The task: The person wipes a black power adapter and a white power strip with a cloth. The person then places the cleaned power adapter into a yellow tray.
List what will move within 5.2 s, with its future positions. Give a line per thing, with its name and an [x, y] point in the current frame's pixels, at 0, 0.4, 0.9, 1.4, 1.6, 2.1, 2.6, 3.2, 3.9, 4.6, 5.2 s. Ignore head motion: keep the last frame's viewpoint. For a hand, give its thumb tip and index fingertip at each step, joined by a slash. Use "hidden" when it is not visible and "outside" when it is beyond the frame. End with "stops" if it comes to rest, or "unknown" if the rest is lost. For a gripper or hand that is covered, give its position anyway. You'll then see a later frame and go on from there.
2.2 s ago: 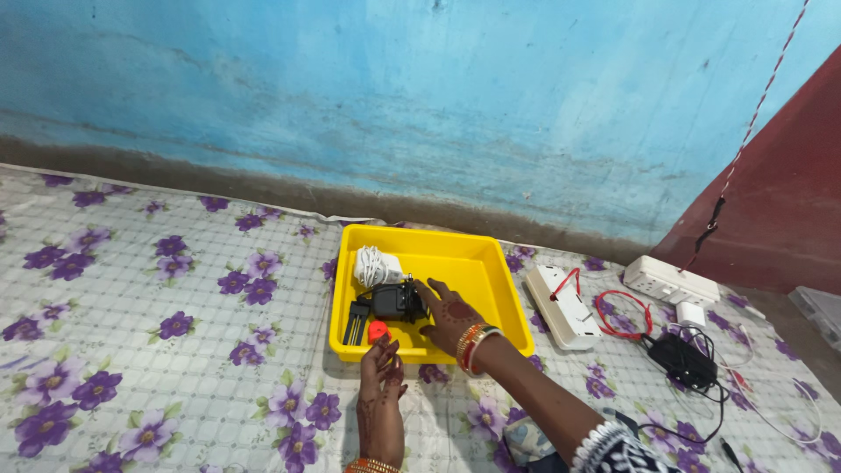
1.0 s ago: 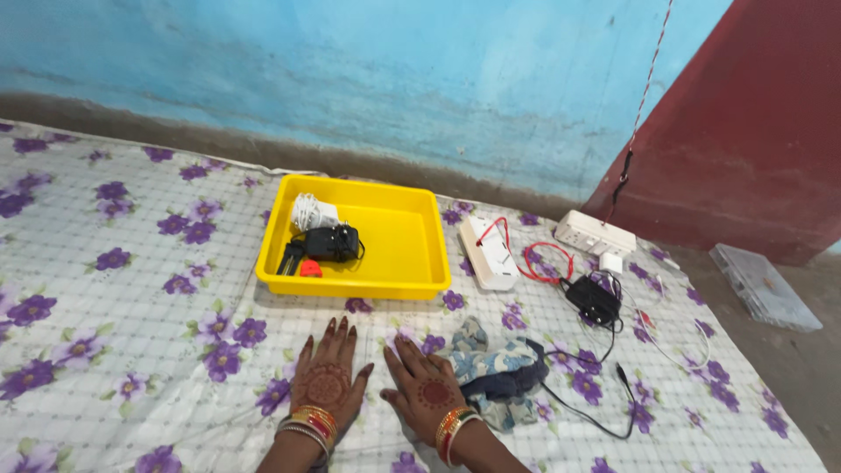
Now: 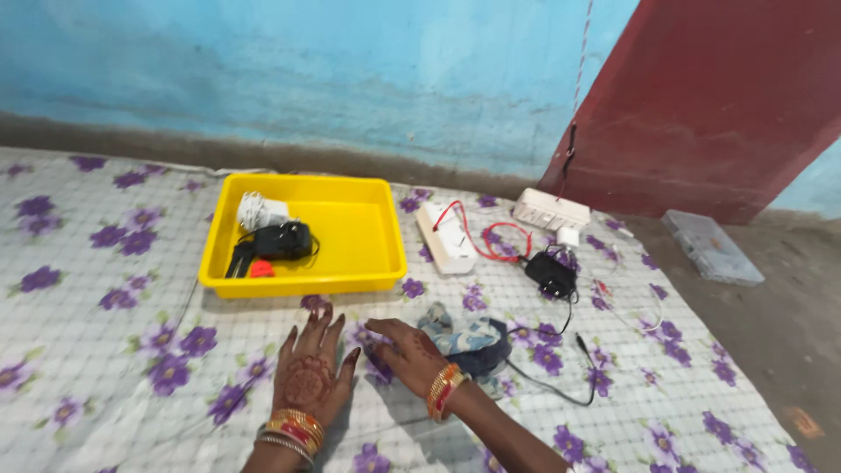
white power strip with red cord: [445, 236] [445, 236] [445, 236] [448, 229] [452, 231] [436, 245] [346, 280] [340, 254] [334, 320] [369, 342] [355, 353]
blue patterned cloth: [470, 344] [470, 344] [470, 344] [470, 344] [470, 344] [470, 344] [470, 344] [470, 344] [473, 349] [426, 346] [443, 351]
left hand: [355, 354]/[340, 316] [425, 333]/[418, 298] [443, 307]/[455, 279] [420, 307]/[433, 260] [422, 298]/[431, 263] [405, 285]/[387, 254] [375, 305]/[329, 285] [341, 312]/[302, 228] [306, 364]/[319, 289] [353, 388]/[350, 308] [365, 394]/[323, 292]
right hand: [379, 346]/[369, 322] [460, 312]/[450, 297] [462, 283]/[470, 251] [441, 268]/[449, 231] [448, 265]/[462, 232] [449, 266]/[461, 256] [384, 345]/[380, 308] [440, 251]/[434, 243] [404, 347]/[408, 308] [397, 318]/[391, 286] [358, 347]/[348, 321]

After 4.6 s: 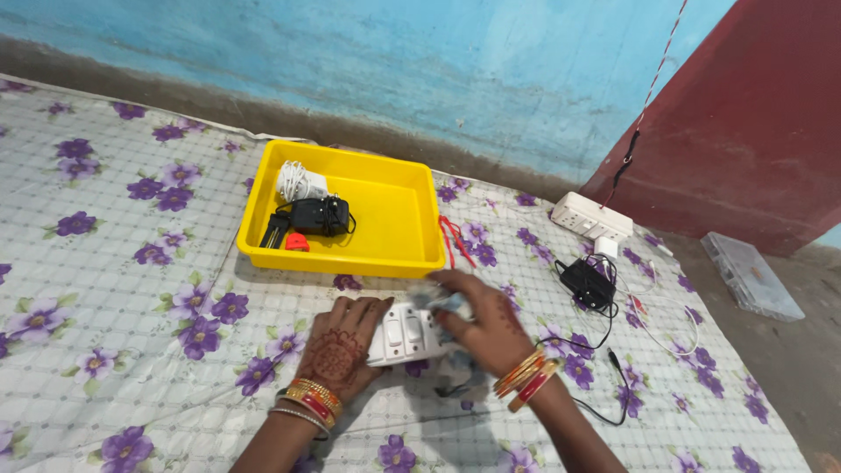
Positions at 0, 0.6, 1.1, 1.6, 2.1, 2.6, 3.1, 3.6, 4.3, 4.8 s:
white power strip with red cord: [405, 335] [390, 344] [383, 349] [406, 344] [408, 338] [425, 328] [421, 326] [428, 324] [425, 326] [422, 331]
blue patterned cloth: [456, 344] [468, 353] [458, 360] [456, 366] [456, 366] [459, 357] [460, 351] [466, 351] stops
left hand: [383, 379]/[389, 297] [396, 387]/[365, 278] [392, 385]/[378, 316] [371, 379]/[359, 316] [376, 369]/[359, 308] [391, 354]/[367, 302] [387, 353]/[369, 307] [384, 351]/[372, 317] [389, 354]/[376, 319] [390, 358]/[372, 323]
right hand: [442, 316]/[438, 282] [396, 339]/[388, 311] [385, 330]/[367, 314] [383, 334]/[369, 314] [380, 343]/[372, 322] [381, 328]/[371, 309] [380, 328]/[370, 306] [384, 328]/[369, 307] [393, 340]/[370, 316] [399, 340]/[378, 319]

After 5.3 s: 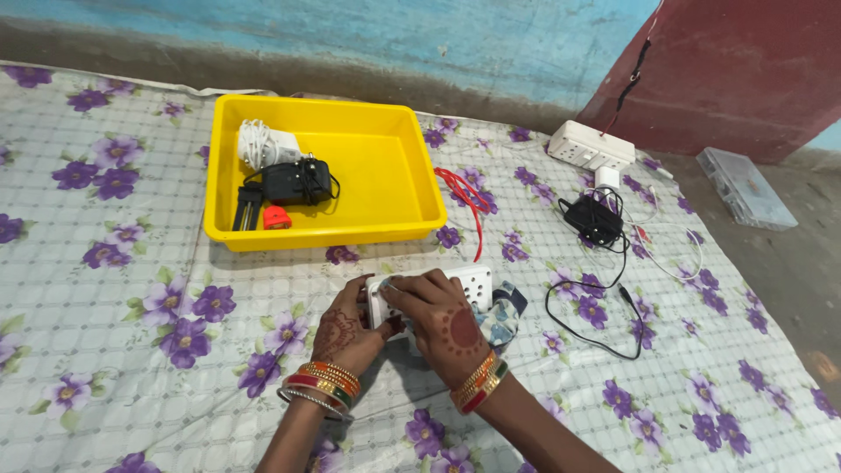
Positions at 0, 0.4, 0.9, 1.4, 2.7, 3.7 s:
white power strip with red cord: [431, 294] [431, 297] [416, 303] [428, 301] [417, 303] [424, 304]
blue patterned cloth: [498, 319] [501, 320] [502, 314] [506, 315] [509, 309] [457, 331]
right hand: [414, 317]/[387, 291] [421, 311]/[397, 279] [422, 295]/[403, 273] [429, 311]/[401, 284] [441, 302]/[416, 270] [458, 293]/[434, 272]

